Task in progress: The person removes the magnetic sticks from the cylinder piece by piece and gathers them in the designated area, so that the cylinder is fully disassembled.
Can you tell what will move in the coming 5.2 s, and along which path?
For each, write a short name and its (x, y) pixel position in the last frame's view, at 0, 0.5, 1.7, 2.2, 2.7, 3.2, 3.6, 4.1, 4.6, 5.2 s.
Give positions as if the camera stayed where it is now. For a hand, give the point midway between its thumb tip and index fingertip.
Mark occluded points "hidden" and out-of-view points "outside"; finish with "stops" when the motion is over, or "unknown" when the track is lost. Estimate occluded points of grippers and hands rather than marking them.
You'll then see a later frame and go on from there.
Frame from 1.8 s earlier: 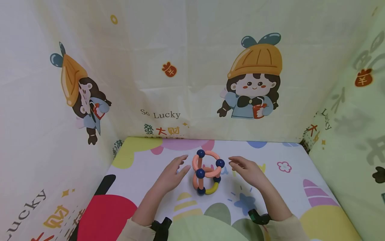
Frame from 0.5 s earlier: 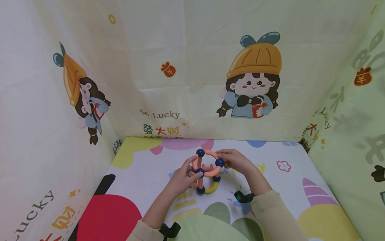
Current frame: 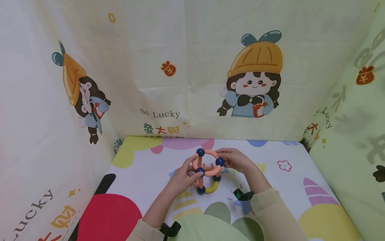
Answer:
curved pink magnetic stick: (212, 153) (212, 153) (212, 153) (212, 153) (212, 153) (214, 154) (216, 157) (219, 163) (219, 168) (219, 167)
dark blue magnetic ball: (200, 152) (201, 152) (201, 152) (201, 151) (202, 151) (203, 151) (207, 153) (210, 155) stops
straight pink magnetic stick: (200, 161) (200, 161) (200, 161) (200, 161) (201, 161) (202, 161) (204, 162) (207, 163) stops
left hand: (200, 165) (200, 165) (194, 166) (201, 188) (203, 191) (202, 190) (198, 189) (193, 186) (191, 183) (193, 178)
right hand: (215, 155) (214, 156) (219, 164) (218, 175) (217, 176) (218, 177) (217, 183) (214, 188) (209, 192) (213, 188)

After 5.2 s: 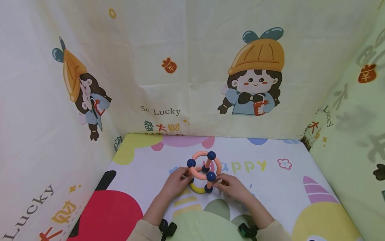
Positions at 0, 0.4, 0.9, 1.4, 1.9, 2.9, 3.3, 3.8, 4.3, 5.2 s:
curved pink magnetic stick: (219, 165) (219, 166) (219, 166) (218, 164) (218, 163) (221, 162) (231, 162) (239, 167) (240, 170) hidden
left hand: (193, 176) (193, 175) (190, 173) (192, 158) (192, 159) (192, 159) (192, 159) (192, 160) (190, 159) (192, 176)
right hand: (213, 186) (218, 180) (217, 163) (213, 161) (212, 158) (218, 156) (230, 155) (242, 162) (245, 166) (221, 167)

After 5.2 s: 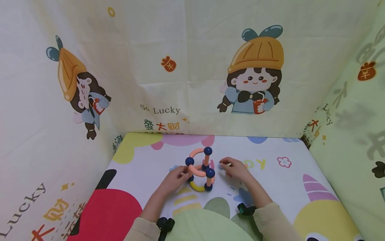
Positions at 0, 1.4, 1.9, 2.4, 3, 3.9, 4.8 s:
dark blue magnetic ball: (208, 151) (209, 152) (213, 155) (215, 156) (215, 157) (213, 154) (212, 155)
straight pink magnetic stick: (206, 160) (208, 160) (211, 163) stops
left hand: (191, 174) (192, 178) (193, 176) (193, 175) (186, 159) (201, 151) (200, 152)
right hand: (221, 165) (206, 168) (209, 170) (210, 172) (215, 164) (212, 155) (210, 156)

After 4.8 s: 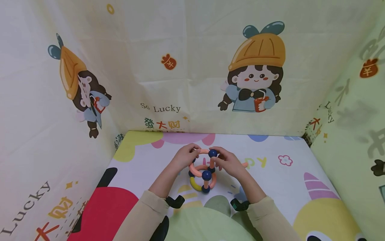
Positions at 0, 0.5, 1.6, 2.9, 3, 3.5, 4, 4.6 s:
dark blue magnetic ball: (213, 153) (213, 153) (214, 152) (229, 147) (232, 148) (241, 157) (240, 159) (239, 160)
left hand: (201, 151) (201, 152) (189, 153) (194, 171) stops
right hand: (210, 154) (211, 155) (212, 153) (227, 147) (231, 148) (241, 157) (240, 159) (240, 155)

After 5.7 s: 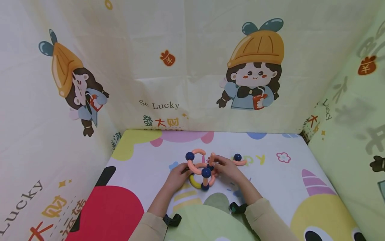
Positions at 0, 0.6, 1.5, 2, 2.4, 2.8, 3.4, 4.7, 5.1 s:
straight pink magnetic stick: (212, 159) (212, 159) (222, 158) (239, 165) (242, 167) stops
left hand: (193, 168) (193, 168) (193, 168) (193, 168) (193, 168) (193, 168) (194, 167) (197, 152) (195, 154)
right hand: (210, 162) (210, 162) (222, 160) (243, 167) (246, 168) (244, 168) (242, 166) (203, 186) (203, 183)

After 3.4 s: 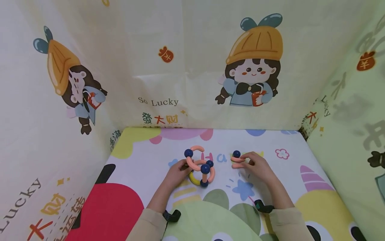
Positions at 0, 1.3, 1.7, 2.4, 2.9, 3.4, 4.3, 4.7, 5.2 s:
curved pink magnetic stick: (197, 148) (198, 148) (198, 148) (199, 146) (189, 139) (175, 156) (173, 159) stops
left hand: (193, 165) (196, 149) (194, 151) (196, 150) (187, 144) (173, 158) (185, 148) (195, 160) (191, 153)
right hand: (241, 163) (202, 183) stops

